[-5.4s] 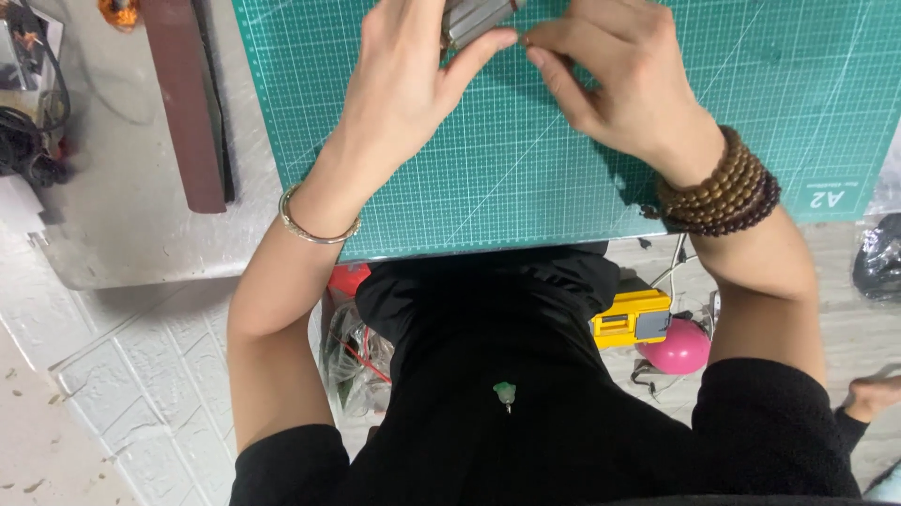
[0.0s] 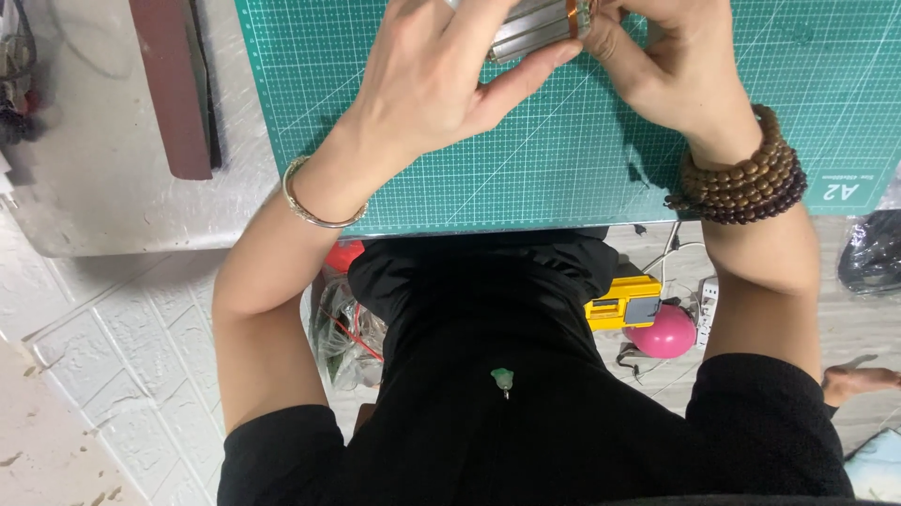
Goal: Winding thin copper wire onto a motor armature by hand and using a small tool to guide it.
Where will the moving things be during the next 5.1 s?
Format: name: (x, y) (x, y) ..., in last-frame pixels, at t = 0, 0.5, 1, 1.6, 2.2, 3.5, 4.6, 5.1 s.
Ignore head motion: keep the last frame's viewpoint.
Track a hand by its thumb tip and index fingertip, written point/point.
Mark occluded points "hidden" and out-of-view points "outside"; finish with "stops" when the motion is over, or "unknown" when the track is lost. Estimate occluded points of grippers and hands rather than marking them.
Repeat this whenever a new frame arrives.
motor armature: hidden (497, 9) (480, 12) outside outside (528, 44) (531, 76) (538, 90)
right hand: (582, 5)/(603, 41) (559, 11)/(548, 10) (549, 24)/(546, 28) (552, 14)/(553, 8) (556, 6)/outside (553, 26)/(563, 29) unknown

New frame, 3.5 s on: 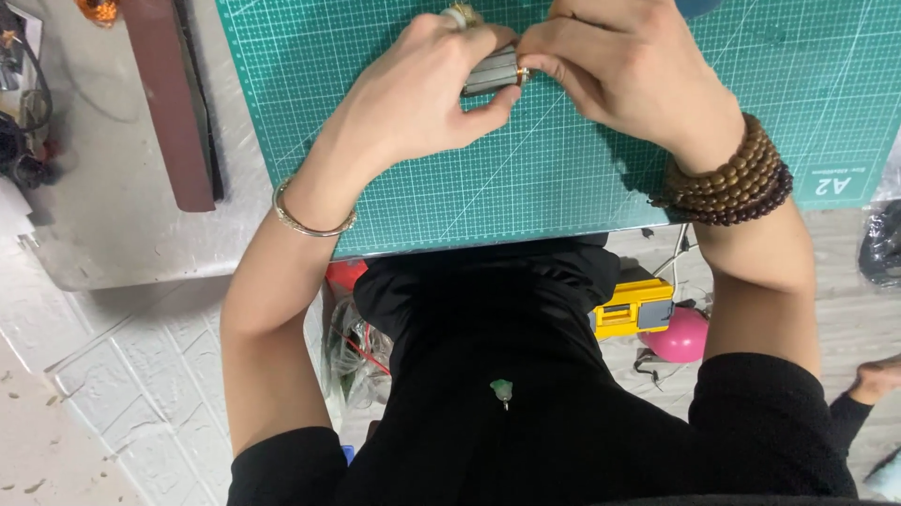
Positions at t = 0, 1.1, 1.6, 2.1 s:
motor armature: (504, 70) (510, 99) (517, 111) (520, 100)
left hand: (516, 90)/(509, 59) (504, 124)/(493, 100) (506, 138)/(479, 123) (523, 115)/(495, 111)

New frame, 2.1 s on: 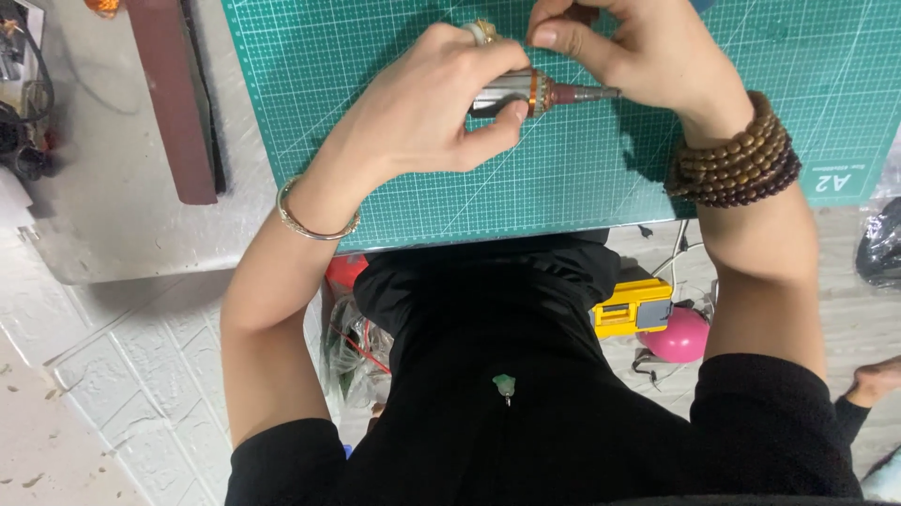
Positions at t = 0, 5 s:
motor armature: (524, 93) (486, 56)
left hand: (526, 108)/(498, 104) (509, 78)/(495, 71)

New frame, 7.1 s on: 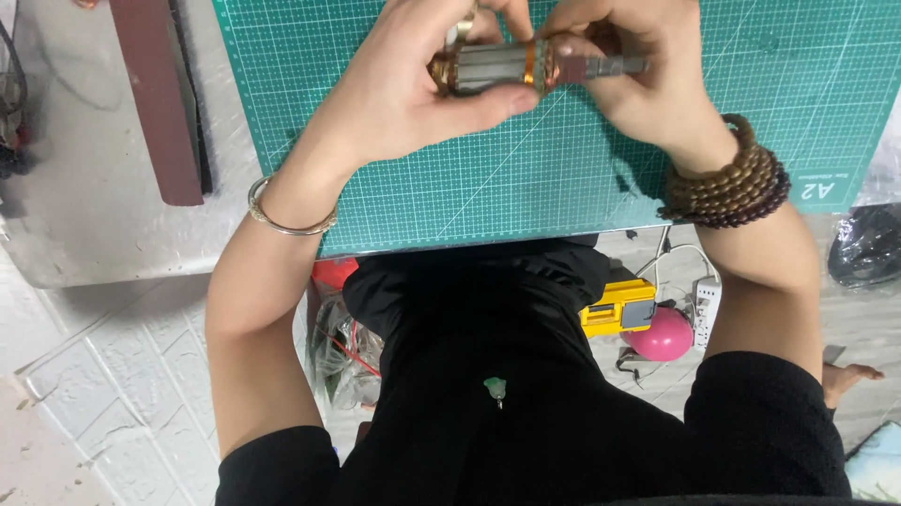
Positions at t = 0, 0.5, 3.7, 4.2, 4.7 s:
motor armature: (518, 66) (508, 8) (542, 77) (539, 48) outside
left hand: (542, 95)/(521, 46) (522, 29)/outside (549, 96)/(541, 40) (524, 74)/(530, 8) (514, 26)/outside
right hand: (559, 41)/(552, 46) (541, 29)/(537, 33) unknown

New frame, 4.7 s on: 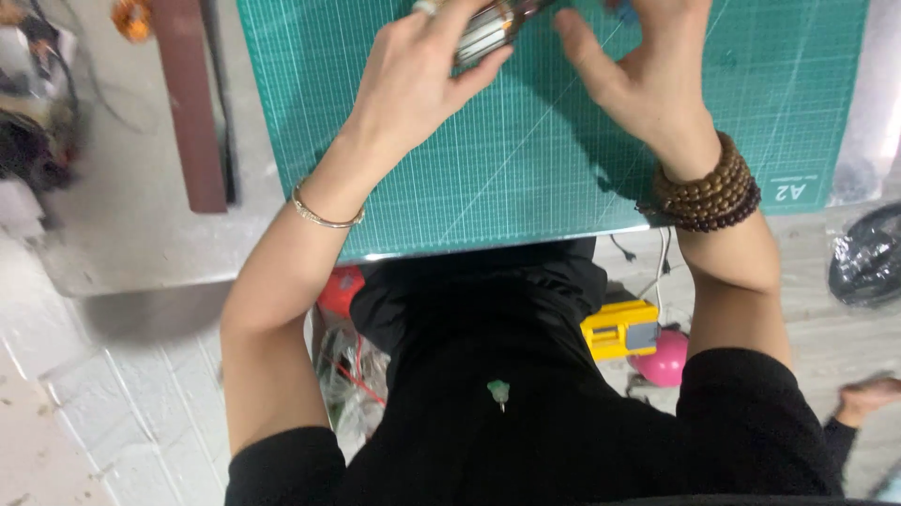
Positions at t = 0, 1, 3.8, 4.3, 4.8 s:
motor armature: (491, 28) (474, 4) hidden hidden hidden
left hand: (500, 53)/outside (497, 21)/(490, 4) outside/(453, 25) (459, 9)/(458, 56) (460, 3)/(461, 51)
right hand: outside/(611, 24) (589, 358)/(583, 348) (487, 11)/(482, 31) unknown

